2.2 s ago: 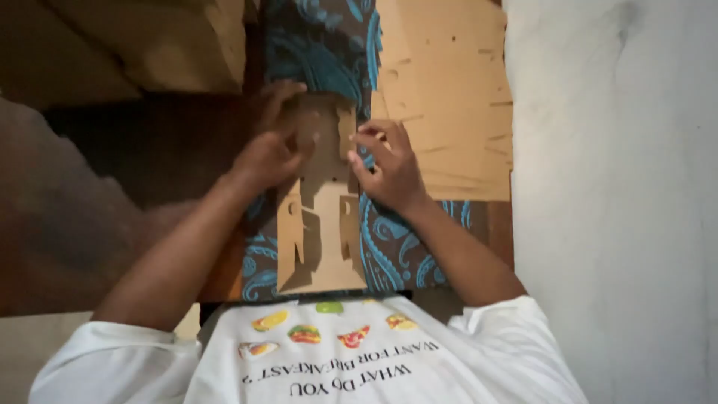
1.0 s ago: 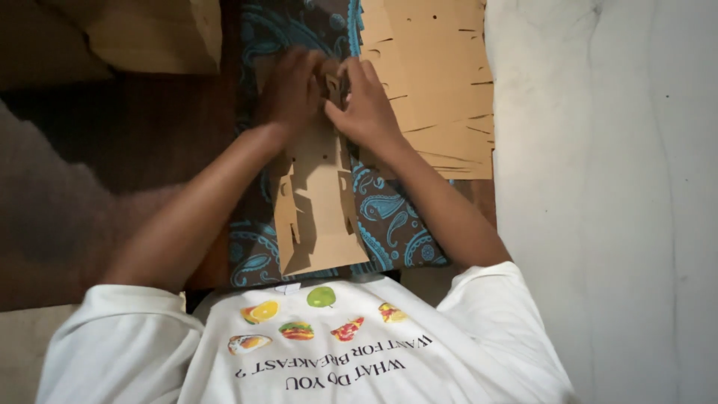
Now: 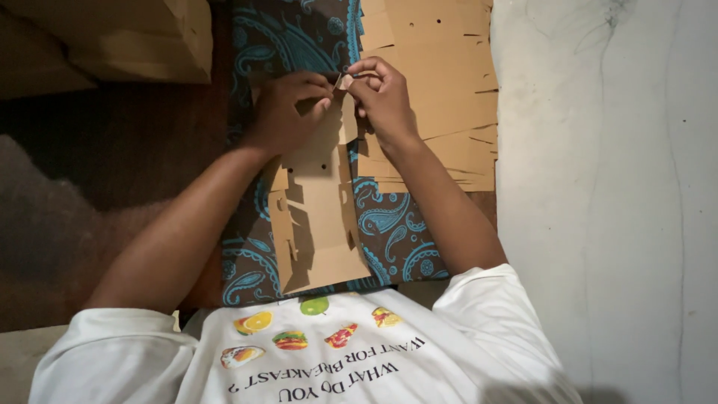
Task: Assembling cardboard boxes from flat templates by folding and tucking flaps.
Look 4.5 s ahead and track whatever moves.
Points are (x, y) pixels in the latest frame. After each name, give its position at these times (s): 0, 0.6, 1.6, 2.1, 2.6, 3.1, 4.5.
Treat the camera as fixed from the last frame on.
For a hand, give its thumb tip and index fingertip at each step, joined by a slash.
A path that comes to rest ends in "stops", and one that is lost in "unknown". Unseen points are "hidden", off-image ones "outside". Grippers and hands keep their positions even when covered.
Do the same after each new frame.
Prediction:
left hand: (329, 100)/(334, 94) (327, 102)/(336, 89) (285, 110)/(249, 54) (250, 92)/(250, 92) (251, 86)/(250, 78) (259, 82)/(254, 71) (348, 146)/(353, 143)
right hand: (343, 81)/(348, 77) (342, 82)/(337, 77) (343, 88)/(343, 77) (319, 91)/(307, 69) (273, 95)/(260, 80) (263, 91)/(266, 75) (356, 183)/(355, 158)

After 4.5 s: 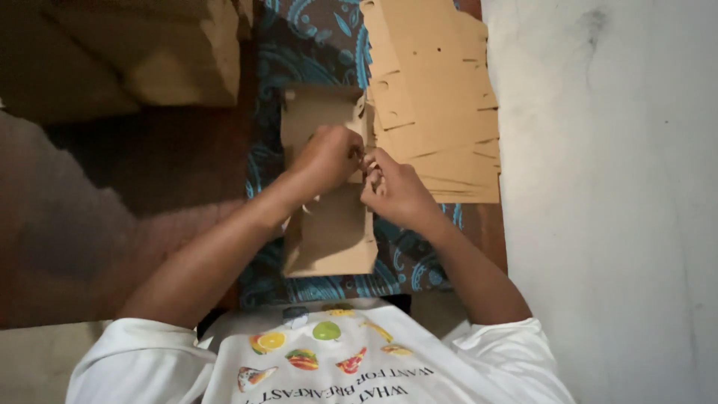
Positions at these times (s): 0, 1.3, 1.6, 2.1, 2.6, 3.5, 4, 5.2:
brown cardboard box template: (328, 183) (328, 133) (330, 134) (331, 135) (329, 134) (332, 138) (335, 140) (329, 152)
left hand: (358, 158)/(363, 154) (365, 158)/(366, 142) (366, 157)/(366, 143) (364, 159)/(366, 148) (366, 158)/(367, 151) (363, 154)/(369, 135) (367, 159)/(373, 137) (294, 160)/(289, 153)
right hand: (366, 190)/(365, 167) (366, 141)/(372, 125) (368, 141)/(374, 127) (373, 142)/(379, 128) (374, 141)/(384, 127) (372, 144)/(376, 131) (361, 148)/(371, 132) (288, 162)/(293, 144)

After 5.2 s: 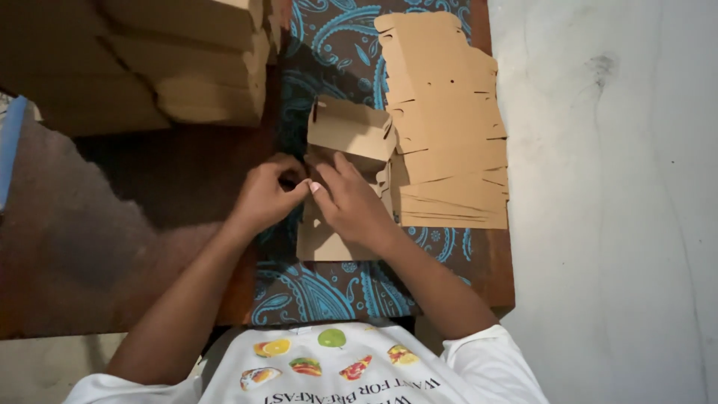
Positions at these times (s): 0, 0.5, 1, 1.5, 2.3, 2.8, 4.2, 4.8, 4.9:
left hand: (312, 183)/(308, 176) (310, 183)/(304, 188) (300, 196)/(298, 196) (289, 185)/(296, 166) (302, 169)/(299, 152) (300, 164)/(296, 150) stops
right hand: (310, 186)/(314, 168) (326, 170)/(327, 173) (328, 153)/(331, 170) (324, 151)/(314, 145) (310, 178)/(319, 154) (316, 173)/(314, 163) (312, 176)/(316, 176) (317, 185)/(317, 181) (310, 181)/(311, 175)

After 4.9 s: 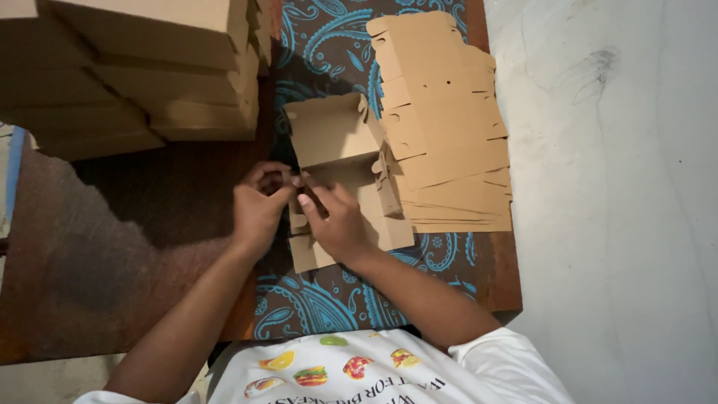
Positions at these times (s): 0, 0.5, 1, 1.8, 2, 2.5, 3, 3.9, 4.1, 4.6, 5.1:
brown cardboard box template: (343, 178) (343, 180) (343, 183) (348, 187) (342, 181) (340, 170) (343, 160) (340, 160) (337, 160) (338, 163) (333, 161)
left hand: (298, 181)/(289, 165) (295, 178)/(294, 167) (303, 179)/(302, 188) (411, 282)/(422, 248) (405, 263)/(399, 255) (393, 233)/(389, 220) (384, 215)/(392, 200) (386, 216)/(392, 207) (385, 216)/(395, 204) (303, 208)/(290, 206) (282, 199)/(284, 199)
right hand: (305, 196)/(306, 189) (309, 187)/(307, 171) (304, 196)/(311, 184) (396, 211)/(390, 206) (396, 204)/(391, 198) (389, 199)/(385, 187) (389, 198)/(385, 186) (390, 201)/(392, 184) (388, 200)/(388, 185) (299, 250)/(315, 227) (307, 239)/(318, 243)

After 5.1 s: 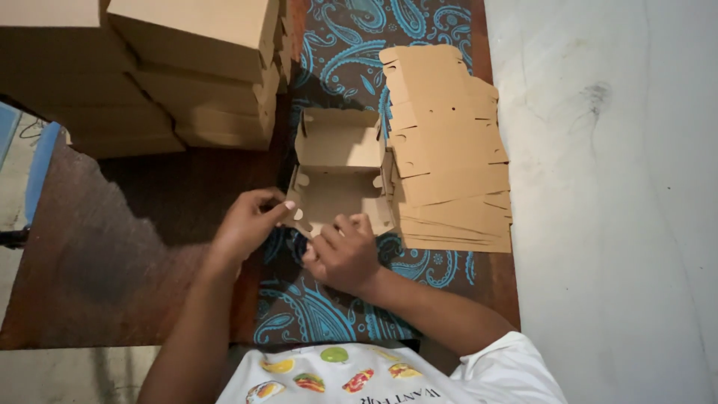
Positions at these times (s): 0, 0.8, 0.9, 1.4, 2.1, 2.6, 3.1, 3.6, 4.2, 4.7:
left hand: (289, 205)/(291, 206) (297, 196)/(302, 202) (311, 204)/(310, 207) (302, 206)/(304, 209) (304, 207)/(304, 210) (307, 208)/(306, 213) (309, 210)/(307, 212) (303, 204)/(304, 203) (308, 202)/(311, 208) (316, 134)/(301, 122)
right hand: (311, 243)/(321, 248) (318, 222)/(317, 212) (317, 222)/(315, 214) (317, 221)/(311, 214) (319, 221)/(312, 209) (318, 222)/(310, 210) (318, 221)/(313, 211) (316, 222)/(315, 210) (316, 226)/(312, 212) (398, 126)/(395, 122)

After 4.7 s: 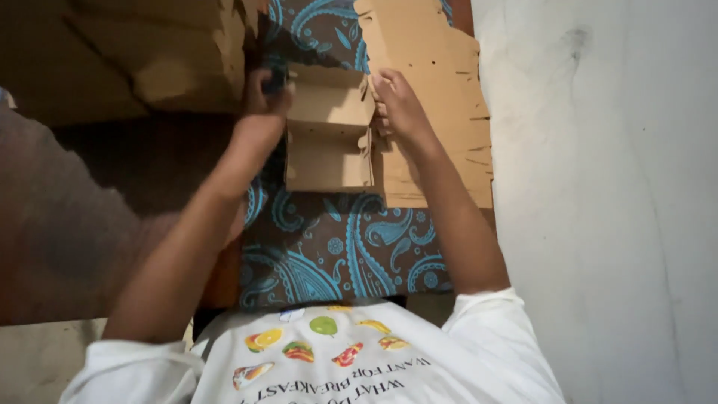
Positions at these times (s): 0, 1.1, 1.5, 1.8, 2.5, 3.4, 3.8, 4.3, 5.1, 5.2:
brown cardboard box template: (329, 128) (323, 141) (327, 142) (328, 144) (326, 140) (325, 143) (330, 130) (330, 124) stops
left hand: (289, 88)/(272, 76) (291, 174)/(293, 117) (289, 175)/(296, 132) (289, 183)/(298, 134) (291, 177)/(298, 131) (294, 179)/(299, 129) (293, 165)/(296, 122) (296, 166)/(293, 121) (295, 149)/(290, 110) (296, 149)/(289, 109)
right hand: (375, 74)/(372, 73) (364, 167)/(350, 148) (371, 176)/(361, 158) (363, 186)/(360, 162) (364, 177)/(353, 163) (366, 175)/(354, 157) (382, 153)/(365, 131) (377, 148)/(364, 125) (365, 130)/(376, 116) (370, 130)/(375, 116)

